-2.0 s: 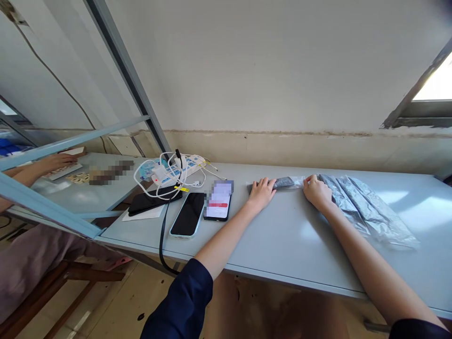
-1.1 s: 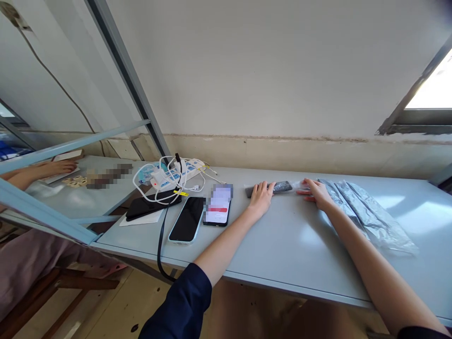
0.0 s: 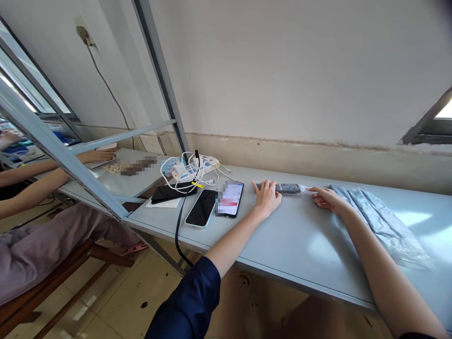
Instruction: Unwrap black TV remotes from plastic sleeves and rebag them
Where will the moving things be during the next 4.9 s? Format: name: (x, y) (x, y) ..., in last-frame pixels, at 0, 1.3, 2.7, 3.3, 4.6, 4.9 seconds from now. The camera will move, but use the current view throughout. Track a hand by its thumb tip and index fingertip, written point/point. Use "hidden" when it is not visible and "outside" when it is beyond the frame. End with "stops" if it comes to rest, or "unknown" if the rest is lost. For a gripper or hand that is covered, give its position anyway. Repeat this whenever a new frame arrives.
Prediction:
black TV remote: (279, 188) (276, 193) (308, 181) (289, 195) (280, 188) (280, 188)
clear plastic sleeve: (286, 188) (286, 194) (285, 183) (298, 188) (320, 198) (317, 198)
left hand: (274, 193)/(277, 188) (281, 199)/(276, 191) (265, 183)/(269, 182) (274, 188)/(279, 184) (249, 177)/(237, 172) (238, 177)/(223, 175)

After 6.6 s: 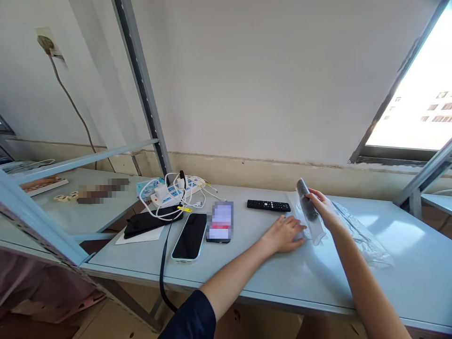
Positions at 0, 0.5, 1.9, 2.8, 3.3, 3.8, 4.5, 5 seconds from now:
black TV remote: (307, 200) (288, 204) (272, 205) (276, 217) (277, 218) (276, 213) (267, 210) (266, 210)
clear plastic sleeve: (311, 213) (295, 219) (279, 205) (281, 217) (283, 219) (282, 213) (274, 209) (275, 208)
left hand: (304, 240)/(306, 230) (270, 209)/(279, 205) (259, 210)/(261, 203) (269, 223)/(267, 213) (279, 228)/(269, 214) (278, 221)/(272, 211) (264, 215)/(268, 205) (264, 214)/(269, 204)
right hand: (303, 192)/(301, 192) (285, 201)/(284, 199) (281, 203)/(284, 198) (298, 208)/(295, 210) (302, 215)/(301, 219) (298, 203)/(296, 203) (294, 199)/(292, 200) (289, 200)/(289, 203)

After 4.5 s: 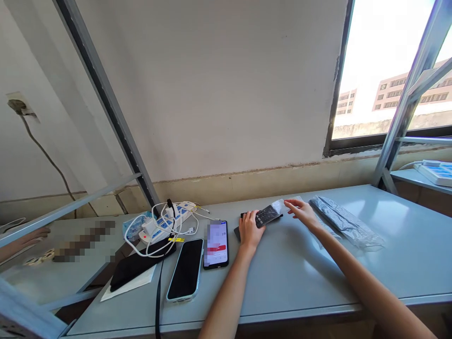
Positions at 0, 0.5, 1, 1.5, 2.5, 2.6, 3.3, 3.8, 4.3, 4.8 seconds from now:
black TV remote: (261, 219) (260, 219) (259, 220) (262, 222) (274, 207) (278, 206) (273, 216) (266, 219) (252, 226) (252, 226)
clear plastic sleeve: (266, 217) (266, 215) (265, 216) (269, 218) (270, 210) (271, 210) (250, 191) (248, 193) (257, 193) (296, 245)
left hand: (259, 225)/(260, 214) (258, 224)/(261, 213) (267, 223)/(261, 214) (273, 225)/(267, 215) (262, 222)/(260, 210) (261, 221)/(259, 212) (240, 210)/(250, 214) (240, 210)/(246, 215) (243, 209)/(249, 213) (266, 223)/(276, 221)
right hand: (282, 202)/(282, 204) (278, 205)/(279, 207) (280, 205)/(279, 208) (276, 209)/(282, 216) (292, 193)/(293, 197) (298, 189)/(296, 196) (286, 197)/(284, 202) (278, 215)/(279, 212) (281, 204)/(282, 206) (276, 222)/(273, 226)

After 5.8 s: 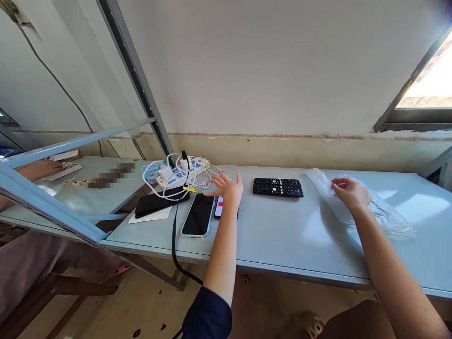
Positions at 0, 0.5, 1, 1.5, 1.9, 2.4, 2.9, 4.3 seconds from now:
black TV remote: hidden hidden hidden hidden hidden hidden (346, 190) (286, 185)
clear plastic sleeve: hidden hidden hidden hidden hidden hidden (361, 208) (293, 185)
left hand: (235, 175)/(217, 172) (252, 176)/(237, 170) (262, 174)/(261, 171) (275, 187)/(281, 190) (285, 194)/(290, 198) (293, 201)/(296, 204) (288, 197)/(292, 200) (279, 190)/(285, 176)
right hand: (332, 186)/(329, 184) (336, 184)/(332, 182) (334, 187)/(330, 183) (331, 178)/(332, 177) (322, 180)/(319, 180) (327, 184)/(325, 180) (341, 191)/(338, 189) (295, 191)/(285, 186)

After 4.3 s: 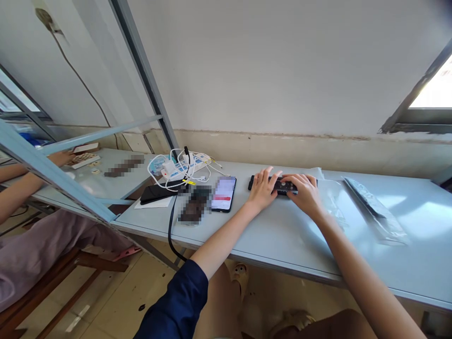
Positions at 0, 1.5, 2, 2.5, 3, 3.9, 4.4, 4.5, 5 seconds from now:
black TV remote: (280, 183) (272, 178) (276, 180) (277, 178) (309, 182) (279, 194) (284, 199) stops
clear plastic sleeve: (285, 183) (279, 176) (282, 179) (272, 178) (265, 160) (268, 173) (290, 179) (293, 191) (290, 183)
left hand: (273, 188)/(280, 174) (260, 182)/(263, 176) (265, 182)/(268, 174) (264, 180)/(265, 171) (243, 166)/(248, 169) (250, 181)/(251, 178) (274, 179)/(276, 185) (277, 181)/(274, 190) (265, 175)/(266, 165)
right hand: (289, 189)/(279, 184) (307, 171)/(300, 176) (295, 176)/(294, 182) (292, 176)/(291, 181) (334, 172)/(325, 174) (284, 195)/(292, 194) (316, 168)/(303, 177) (322, 167)/(308, 174) (293, 182)/(288, 174)

